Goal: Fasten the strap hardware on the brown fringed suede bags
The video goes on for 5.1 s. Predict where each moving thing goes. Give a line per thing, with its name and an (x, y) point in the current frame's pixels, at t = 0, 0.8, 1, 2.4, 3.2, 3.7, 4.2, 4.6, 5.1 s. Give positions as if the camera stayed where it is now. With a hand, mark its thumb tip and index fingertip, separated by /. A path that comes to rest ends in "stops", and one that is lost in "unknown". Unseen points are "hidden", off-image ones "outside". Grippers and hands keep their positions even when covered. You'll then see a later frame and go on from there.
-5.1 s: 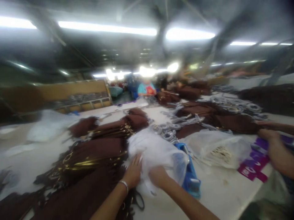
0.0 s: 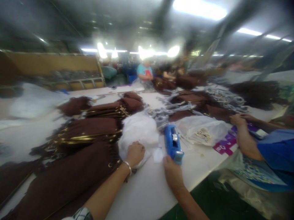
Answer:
large white plastic bag: (139, 136) (145, 137) stops
small clear plastic sleeve: (158, 155) (140, 189) outside outside outside outside outside outside outside
left hand: (144, 150)/(144, 150) (140, 191)/(140, 184) outside outside outside outside outside outside outside
right hand: (169, 164)/(165, 165) (144, 183)/(147, 188) (107, 219)/outside outside outside outside outside outside outside

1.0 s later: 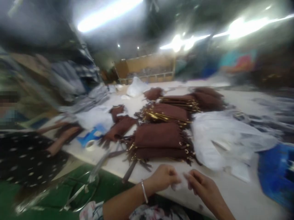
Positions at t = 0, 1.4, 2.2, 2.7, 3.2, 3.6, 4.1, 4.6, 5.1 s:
small clear plastic sleeve: (181, 182) (123, 176) (125, 177) (126, 177) (132, 177) (134, 175) (136, 168) (137, 166) (137, 166)
brown suede wrist strap: hidden (130, 165) (130, 165) (131, 165) (134, 164) (135, 164) (136, 163) stops
left hand: (180, 181)/(176, 182) (121, 183)/(120, 186) (124, 185)/(122, 186) (126, 179)/(125, 182) (134, 174)/(135, 178) (134, 167)/(136, 167) (131, 163)/(136, 166) (134, 162)/(137, 164) (134, 161)/(137, 163)
right hand: (183, 171)/(188, 184) (129, 163)/(133, 168) (128, 163)/(130, 166) (128, 164)/(132, 168) (132, 165)/(133, 169) (137, 168)/(138, 172) (138, 161)/(140, 166) (140, 158)/(140, 164) (139, 159)/(139, 164)

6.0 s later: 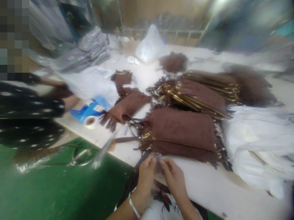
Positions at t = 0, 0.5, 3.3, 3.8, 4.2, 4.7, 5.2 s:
left hand: (156, 158)/(158, 157) (157, 161)/(158, 164) unknown

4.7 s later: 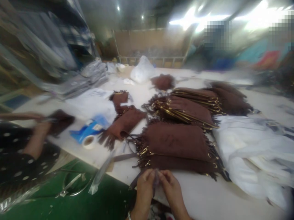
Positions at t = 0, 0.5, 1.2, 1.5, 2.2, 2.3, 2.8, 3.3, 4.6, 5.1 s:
small clear plastic sleeve: (156, 180) (158, 181) (158, 183) (159, 183) (158, 183) (158, 183) (160, 182) (159, 182) (157, 188) (156, 185)
left hand: (155, 171)/(156, 172) (157, 171)/(157, 174) (157, 175)/(155, 178) (156, 176)/(155, 180) (158, 182)/(156, 177) (158, 183)/(156, 177) (159, 181)/(157, 176) (160, 186)/(159, 180) (149, 179)/(154, 180) (151, 178)/(153, 178)
right hand: (161, 173)/(159, 177) (160, 171)/(160, 174) (162, 174)/(161, 177) (162, 175)/(161, 179) (160, 180)/(161, 177) (160, 181)/(161, 177) (163, 181)/(162, 177) (163, 180)/(161, 177) (159, 179)/(161, 186) (161, 176)/(160, 182)

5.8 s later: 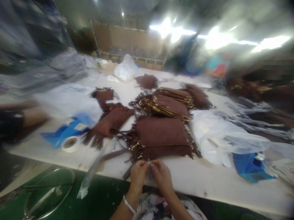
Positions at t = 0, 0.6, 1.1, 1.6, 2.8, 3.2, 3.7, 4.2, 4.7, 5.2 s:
small clear plastic sleeve: (150, 171) (151, 172) (150, 172) (150, 172) (147, 177) (147, 176) (147, 176) (146, 175) (148, 178) (149, 175)
left hand: (148, 162)/(148, 166) (150, 162)/(149, 167) (149, 162)/(150, 165) (150, 162)/(148, 166) (150, 180)/(146, 168) (150, 180)/(147, 168) (150, 177)/(146, 167) (150, 179)/(147, 168) (146, 172)/(143, 166) (147, 171)/(143, 162)
right hand: (153, 165)/(151, 165) (154, 164)/(152, 166) (154, 164)/(151, 165) (154, 163)/(151, 165) (153, 174)/(153, 173) (152, 174)/(152, 173) (150, 171)/(150, 172) (153, 159)/(154, 163) (152, 160)/(150, 165) (153, 167)/(152, 171)

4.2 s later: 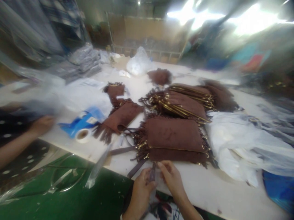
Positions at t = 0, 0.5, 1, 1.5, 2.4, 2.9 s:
small clear plastic sleeve: (152, 177) (153, 181) (154, 179) (156, 175) (157, 174) (157, 169)
left hand: (155, 183)/(153, 170) (152, 175)/(149, 167) (153, 174)/(149, 163) (152, 167)/(152, 166) (155, 164)/(154, 168) (154, 163)/(155, 167)
right hand: (161, 162)/(161, 166) (160, 164)/(157, 168) (160, 171)/(159, 174) (161, 166)/(160, 172) (161, 164)/(159, 167) (159, 167)/(157, 168)

